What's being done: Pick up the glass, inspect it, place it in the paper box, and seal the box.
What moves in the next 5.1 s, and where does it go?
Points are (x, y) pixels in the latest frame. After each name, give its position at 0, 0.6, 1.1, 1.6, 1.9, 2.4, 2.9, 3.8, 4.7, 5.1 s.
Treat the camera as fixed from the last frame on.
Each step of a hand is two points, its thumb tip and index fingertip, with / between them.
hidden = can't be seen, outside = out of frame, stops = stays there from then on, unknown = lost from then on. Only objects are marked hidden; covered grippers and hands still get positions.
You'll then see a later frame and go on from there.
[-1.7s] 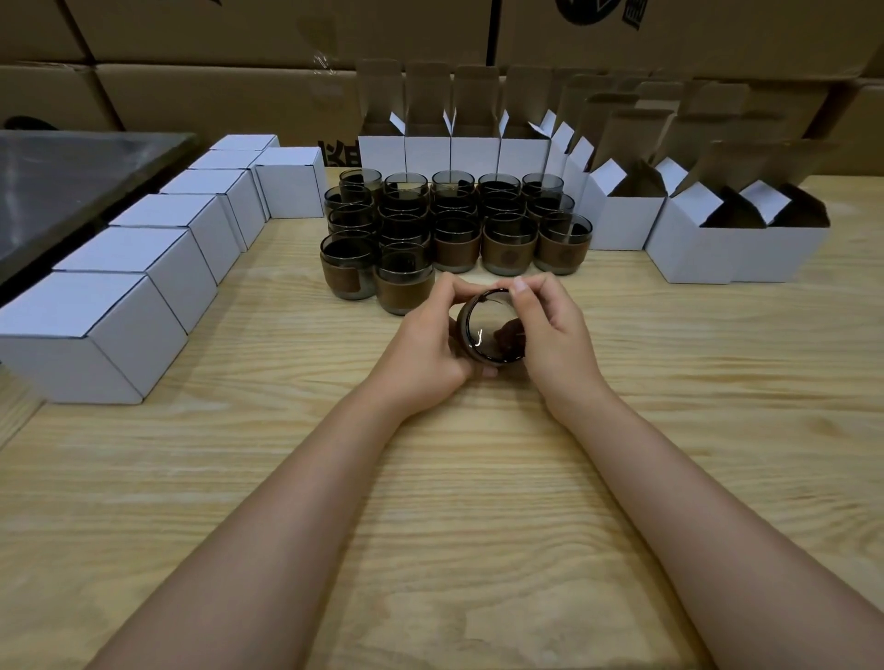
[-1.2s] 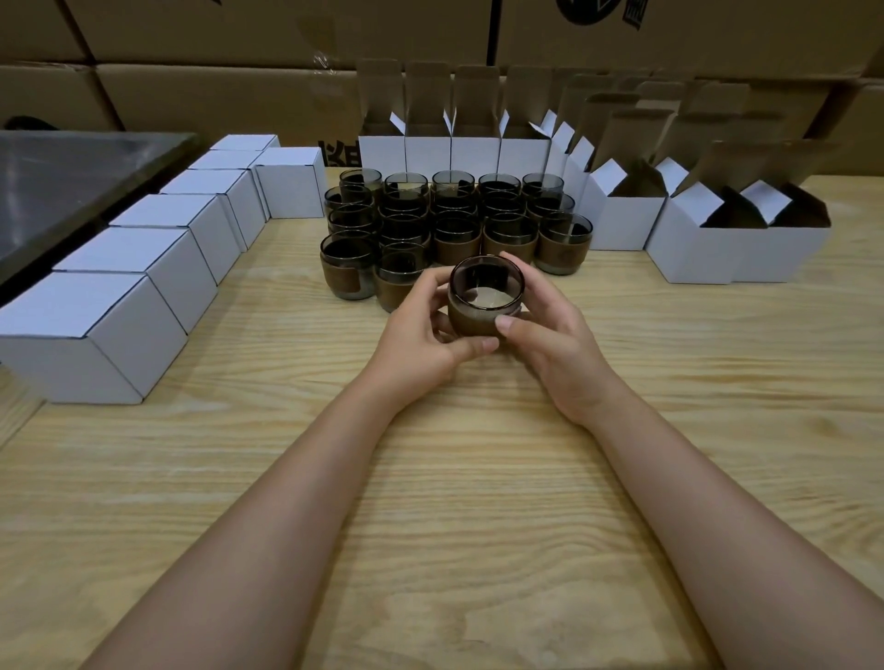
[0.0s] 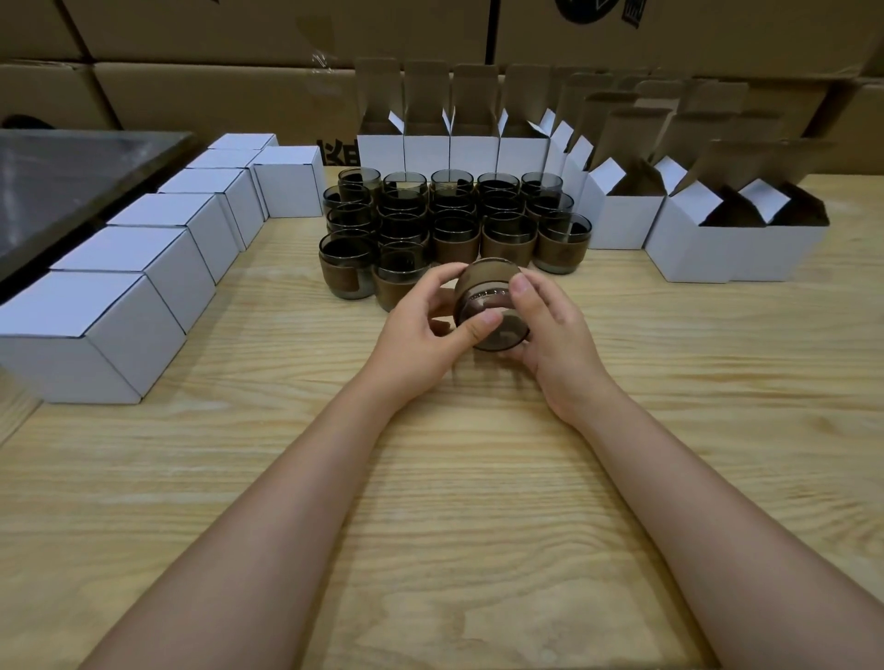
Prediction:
smoked glass cup with brown sleeve: (493, 304) (497, 311) (490, 313) (473, 316) (477, 316) (492, 319) (485, 314) (478, 317) (468, 290) (472, 288)
left hand: (495, 315)/(476, 268) (463, 296)/(477, 308) (452, 290)/(478, 304) (443, 286)/(482, 314) (448, 289)/(483, 317) (456, 288)/(487, 304) (446, 289)/(485, 305) (447, 291)/(467, 307) (445, 281)/(471, 274) (464, 290)/(477, 245)
right hand: (511, 276)/(491, 272) (516, 264)/(478, 290) (451, 344)/(480, 279) (487, 343)/(481, 271) (504, 298)/(477, 273) (477, 289)/(481, 281) (443, 325)/(476, 279) (523, 276)/(471, 272) (424, 326)/(515, 282) (441, 321)/(505, 289)

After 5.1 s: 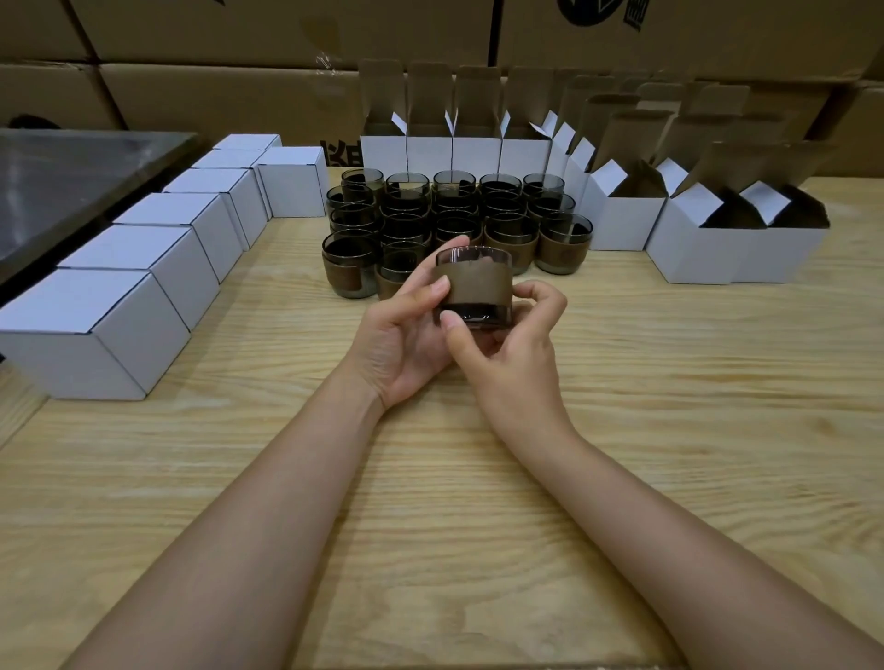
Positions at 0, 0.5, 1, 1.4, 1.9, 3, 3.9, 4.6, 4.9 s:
smoked glass cup with brown sleeve: (474, 287) (488, 282) (478, 288) (486, 280) (470, 283) (476, 283) (486, 282) stops
left hand: (465, 289)/(478, 245) (460, 275)/(478, 254) (461, 282)/(466, 248) (455, 265)/(463, 251) (444, 266)/(474, 269) (460, 278)/(465, 261) (467, 283)/(476, 270) (447, 264)/(461, 254) (464, 288)/(486, 276)
right hand: (443, 319)/(506, 288) (494, 299)/(507, 282) (442, 319)/(512, 288) (461, 303)/(515, 284) (451, 308)/(511, 285) (473, 287)/(511, 280) (500, 284)/(495, 281) (488, 284)/(512, 269) (507, 287)/(496, 274)

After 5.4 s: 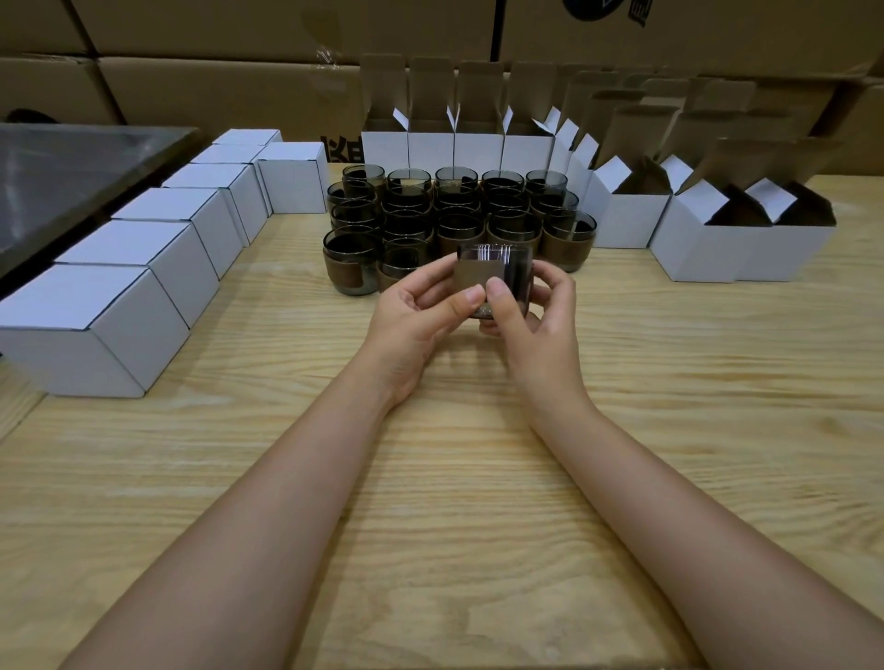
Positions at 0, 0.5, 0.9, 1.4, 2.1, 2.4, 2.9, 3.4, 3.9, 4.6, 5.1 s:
smoked glass cup with brown sleeve: (493, 280) (491, 278) (489, 279) (496, 282) (492, 289) (500, 300) (493, 295) (501, 308) (502, 304) (496, 304) (505, 305)
left hand: (477, 302)/(472, 261) (484, 313)/(474, 251) (496, 319)/(470, 255) (499, 323)/(467, 246) (505, 337)/(477, 248) (517, 353)/(491, 253) (507, 355)/(484, 266) (510, 362)/(495, 269) (523, 355)/(494, 264) (527, 354)/(484, 270) (517, 355)/(492, 265)
right hand: (486, 280)/(519, 259) (516, 273)/(489, 271) (498, 274)/(502, 271) (513, 269)/(491, 273) (530, 262)/(482, 272) (534, 264)/(482, 272) (514, 279)/(488, 260) (526, 282)/(496, 266) (534, 273)/(491, 276) (523, 268)/(499, 233) (540, 278)/(491, 274)

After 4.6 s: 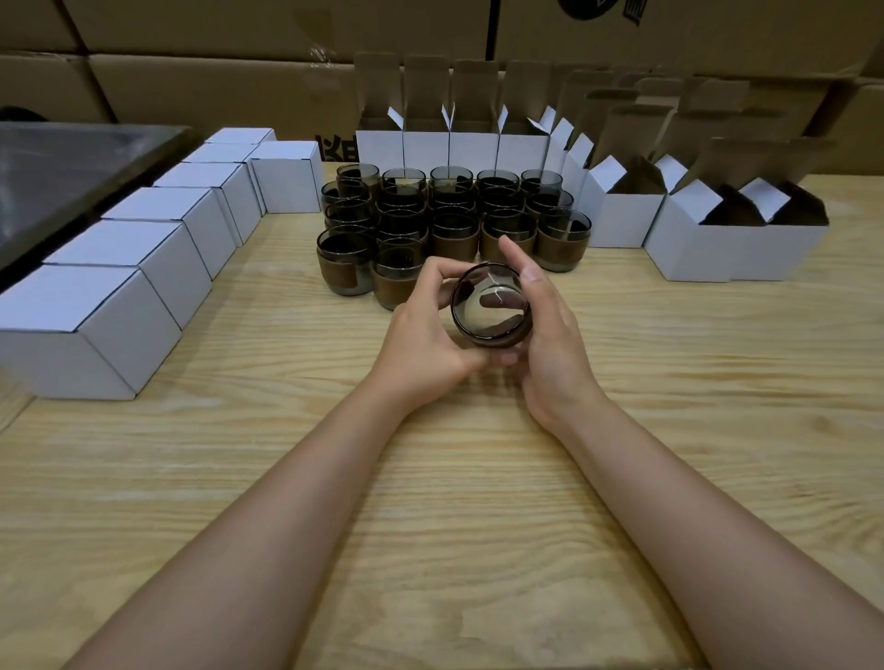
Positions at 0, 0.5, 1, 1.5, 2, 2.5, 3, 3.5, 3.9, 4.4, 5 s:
smoked glass cup with brown sleeve: (490, 304) (499, 306) (496, 301) (489, 307) (473, 297) (470, 308) (467, 300) (467, 301) (475, 300) stops
white paper box: (695, 235) (695, 235) (695, 235) (695, 235) (695, 235) (695, 235) (695, 234) (684, 251) (573, 297) (548, 307) (577, 332)
left hand: (522, 355)/(479, 270) (512, 355)/(486, 265) (524, 355)/(480, 271) (512, 343)/(467, 271) (496, 329)/(460, 263) (493, 342)/(459, 277) (486, 326)/(441, 254) (487, 320)/(444, 247) (479, 305)/(457, 250) (482, 326)/(518, 261) (474, 327)/(485, 293)
right hand: (518, 268)/(493, 233) (534, 278)/(485, 274) (521, 260)/(491, 279) (514, 284)/(502, 269) (511, 279)/(498, 256) (510, 303)/(491, 291) (677, 226)/(732, 186) (685, 241)/(700, 214) (547, 300)/(576, 252) (554, 261)/(588, 223) (631, 307)/(611, 235)

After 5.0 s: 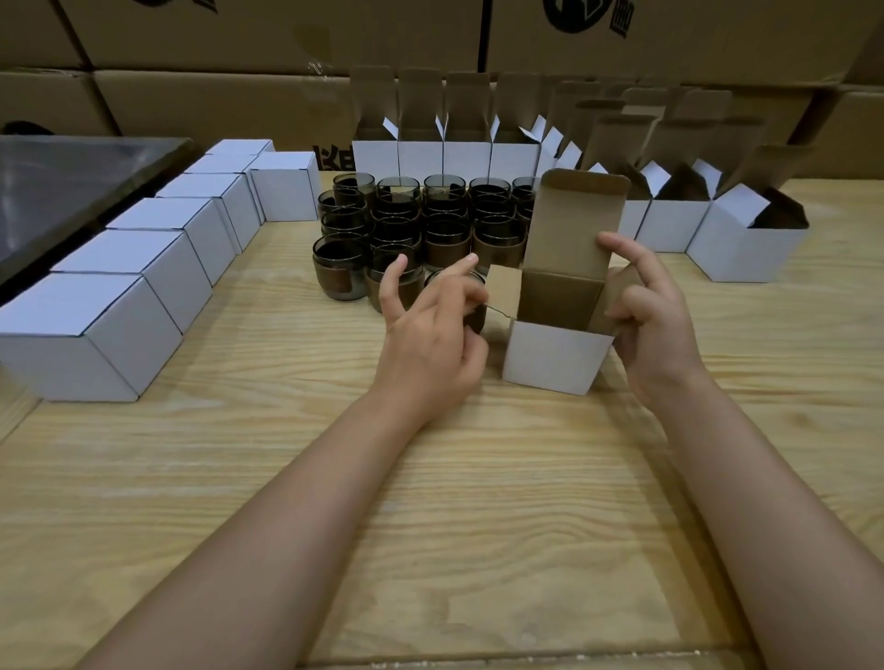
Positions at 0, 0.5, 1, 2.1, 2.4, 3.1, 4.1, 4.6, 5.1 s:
smoked glass cup with brown sleeve: (463, 304) (458, 307) (472, 223) (557, 314) (549, 316) (547, 313) (532, 330) hidden hidden
white paper box: (558, 332) (562, 334) (562, 333) (552, 336) (551, 335) (544, 333) (529, 353) stops
left hand: (463, 329)/(473, 296) (479, 326)/(460, 293) (476, 243)/(482, 230) (581, 297)/(564, 311) (491, 252)/(478, 227) (509, 290)/(507, 257) (490, 281)/(505, 269) (498, 281)/(508, 291) (504, 271)/(509, 293)
right hand: (613, 308)/(593, 240) (628, 309)/(586, 262) (627, 307)/(587, 261) (617, 307)/(578, 255) (615, 306)/(575, 255) (595, 256)/(584, 228) (607, 278)/(531, 260) (547, 322)/(548, 304) (541, 322)/(549, 308)

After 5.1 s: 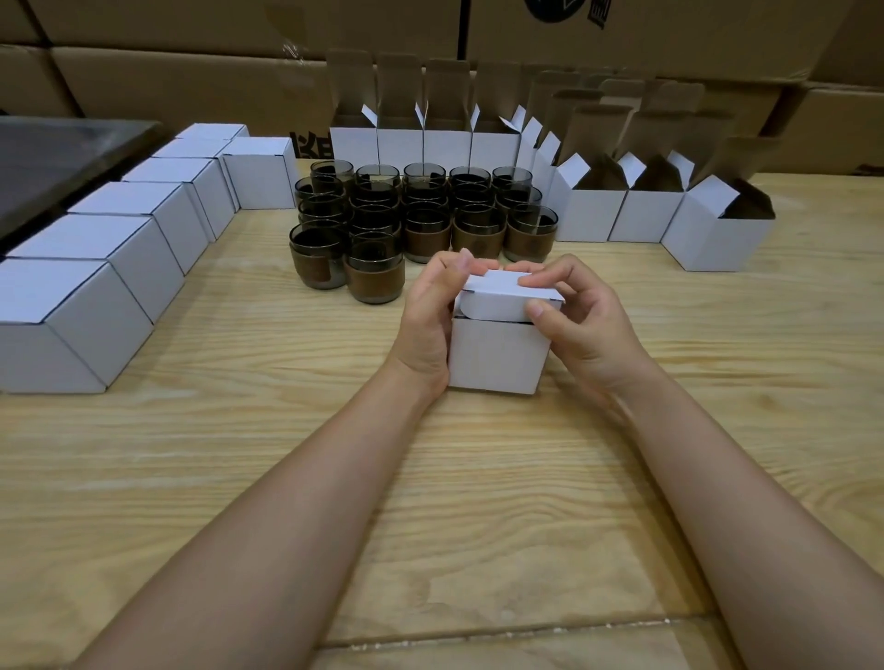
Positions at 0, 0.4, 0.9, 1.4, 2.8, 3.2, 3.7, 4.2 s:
white paper box: (503, 334) (503, 337) (500, 339) (419, 347) (248, 190) (244, 188) (235, 189) (235, 189)
smoked glass cup with brown sleeve: (374, 268) (374, 268) (374, 268) (374, 268) (374, 268) (374, 268) (374, 269) (468, 314)
left hand: (482, 256)/(488, 279) (501, 311)/(491, 294) (497, 317)/(500, 310) (481, 355)/(430, 317) (238, 206)/(252, 175) (225, 210)/(231, 135) (376, 262)/(371, 267) (485, 314)/(472, 306)
right hand: (520, 308)/(528, 293) (522, 312)/(536, 296) (539, 310)/(523, 309) (545, 300)/(517, 270) (548, 311)/(514, 281) (540, 305)/(513, 280) (531, 309)/(508, 284) (465, 353)/(472, 284)

